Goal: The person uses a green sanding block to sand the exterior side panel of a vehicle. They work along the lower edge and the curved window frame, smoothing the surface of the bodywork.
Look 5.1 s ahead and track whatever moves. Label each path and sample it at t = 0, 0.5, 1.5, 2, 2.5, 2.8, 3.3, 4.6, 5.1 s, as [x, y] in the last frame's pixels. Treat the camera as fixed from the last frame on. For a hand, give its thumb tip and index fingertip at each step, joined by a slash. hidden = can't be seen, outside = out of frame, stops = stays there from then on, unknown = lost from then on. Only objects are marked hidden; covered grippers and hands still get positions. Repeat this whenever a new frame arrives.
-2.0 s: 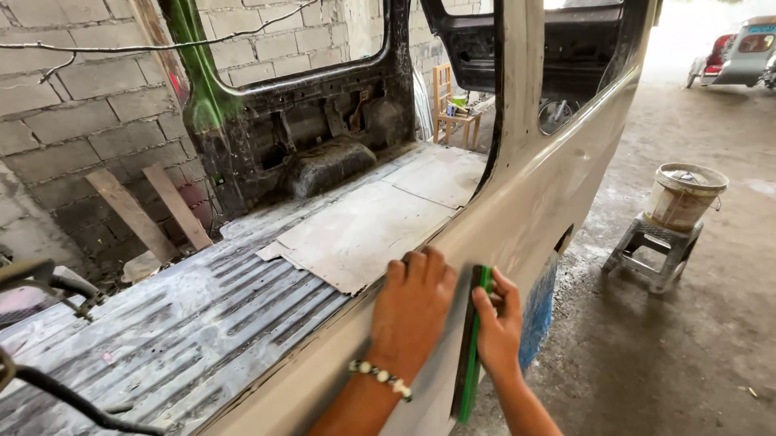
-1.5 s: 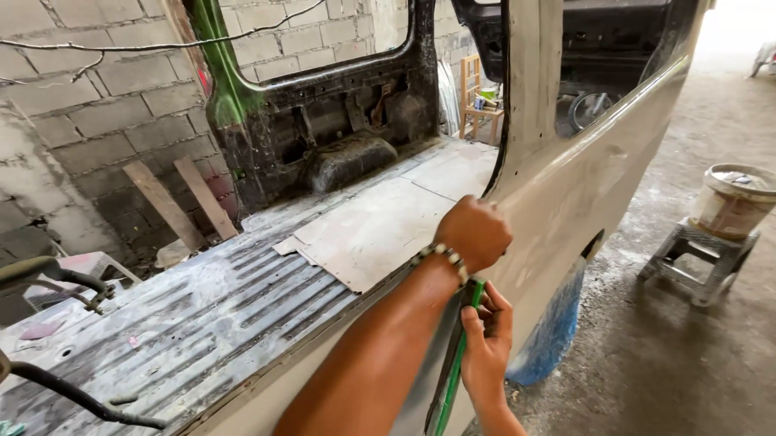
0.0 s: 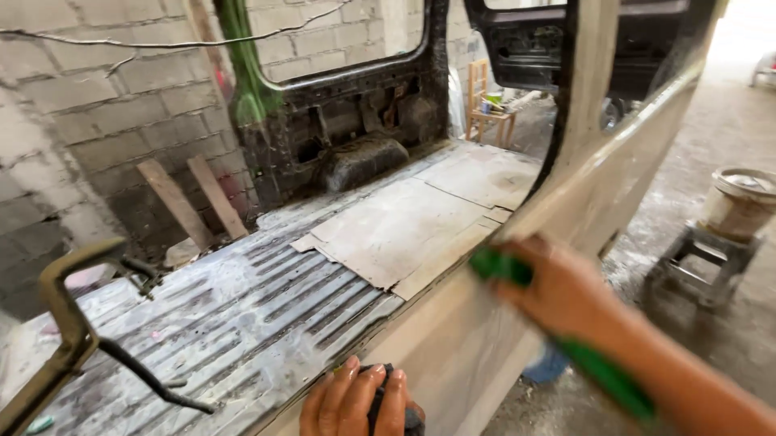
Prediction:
green sanding block: [560, 329] [494, 392] [555, 351] [567, 326] [461, 362] [521, 320] [449, 363] [482, 325] [516, 297]
gray and yellow sponge rag: [398, 406] [385, 426] [411, 416] [422, 397] [418, 390] [422, 393] [413, 388] [415, 400] [426, 398]
left hand: [402, 376]/[398, 372] [382, 387]/[381, 376] [404, 369]/[402, 363] [409, 346]/[411, 353] [410, 341]/[410, 354] [416, 365]/[410, 360] [411, 359]/[406, 366] [419, 382]/[406, 367] [431, 391]/[421, 365]
right hand: [490, 284]/[490, 241] [408, 371]/[405, 304] [483, 292]/[496, 256] [511, 272]/[517, 236] [448, 344]/[463, 296] [501, 264]/[520, 244] [426, 368]/[432, 323] [486, 282]/[514, 260] [518, 259]/[544, 244]

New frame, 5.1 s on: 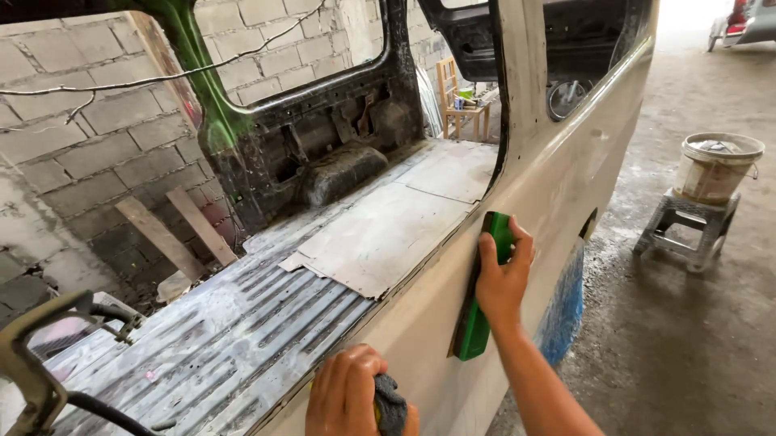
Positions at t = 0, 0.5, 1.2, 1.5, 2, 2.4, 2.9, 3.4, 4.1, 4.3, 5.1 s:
green sanding block: [481, 287] [465, 312] [491, 315] [506, 322] [507, 335] [456, 380] outside outside outside outside outside
gray and yellow sponge rag: [387, 405] [384, 408] [479, 349] [498, 339] outside outside outside hidden hidden hidden outside
left hand: [394, 397]/[378, 372] [398, 401]/[377, 373] [470, 339]/[469, 286] [486, 332]/[482, 276] outside outside outside outside [434, 314]/[426, 308] [374, 391]/[377, 361] outside
right hand: [478, 249]/[501, 231] [463, 264]/[486, 243] [486, 277]/[512, 252] [508, 283]/[533, 257] [488, 295]/[512, 256] [407, 324]/[422, 273] [407, 375]/[432, 323] [470, 391]/[483, 337] [486, 391]/[498, 338] [463, 377]/[475, 321] outside

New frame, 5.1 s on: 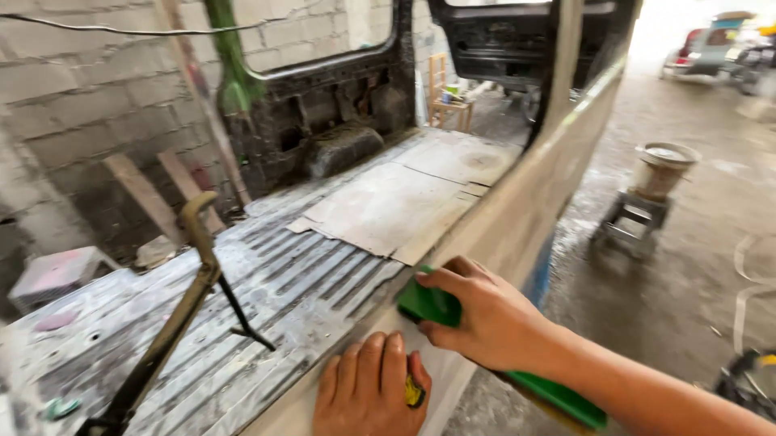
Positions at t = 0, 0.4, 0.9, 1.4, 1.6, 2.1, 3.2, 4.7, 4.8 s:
green sanding block: [500, 354] [486, 361] [503, 316] [436, 359] [499, 314] [429, 356] [440, 343] [495, 291] [469, 333]
gray and yellow sponge rag: [412, 390] [397, 414] [400, 420] [407, 411] [409, 408] hidden hidden [436, 403] [441, 401]
left hand: [410, 357]/[394, 335] [398, 379]/[384, 353] [398, 384]/[384, 360] [403, 381]/[386, 368] [405, 376]/[393, 362] [405, 380]/[384, 366] [417, 373]/[397, 361] [435, 376]/[418, 358] [437, 373]/[419, 358]
right hand: [431, 311]/[426, 268] [419, 330]/[411, 281] [450, 277]/[458, 240] [420, 335]/[433, 291] [465, 262]/[481, 238] [415, 339]/[419, 293] [443, 327]/[459, 306] [495, 254]/[517, 241] [472, 294]/[499, 275]

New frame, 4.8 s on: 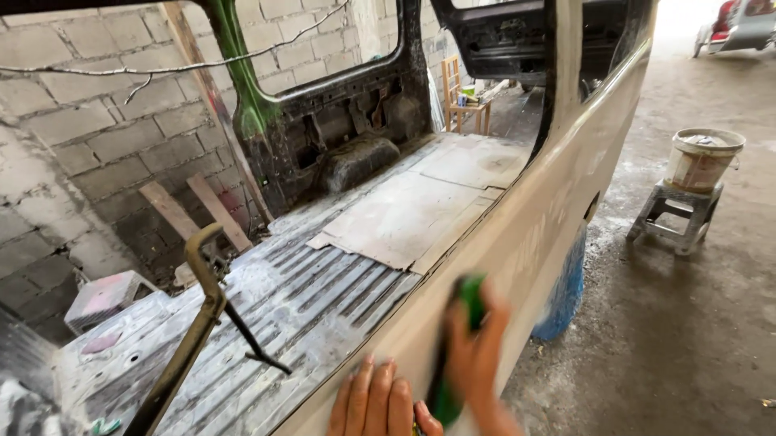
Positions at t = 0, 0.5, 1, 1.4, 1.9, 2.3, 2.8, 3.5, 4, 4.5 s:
green sanding block: [455, 351] [432, 377] [449, 356] [442, 369] [445, 383] [425, 419] [445, 403] outside [397, 409] [494, 332]
gray and yellow sponge rag: [417, 429] [421, 434] outside outside outside outside outside outside outside [446, 392]
left hand: [413, 398]/[396, 382] [413, 386]/[406, 393] [422, 403]/[404, 407] [423, 410]/[404, 404] [427, 427]/[413, 422] outside [412, 435]/outside outside outside [454, 387]/[441, 393]
right hand: [456, 310]/[483, 288] [422, 371]/[449, 343] [450, 321]/[473, 299] [443, 341]/[467, 315] [441, 363]/[467, 341] [422, 428]/[440, 391] [437, 381]/[466, 358] [394, 422]/[421, 388] [390, 399]/[422, 363] [485, 301]/[512, 277]

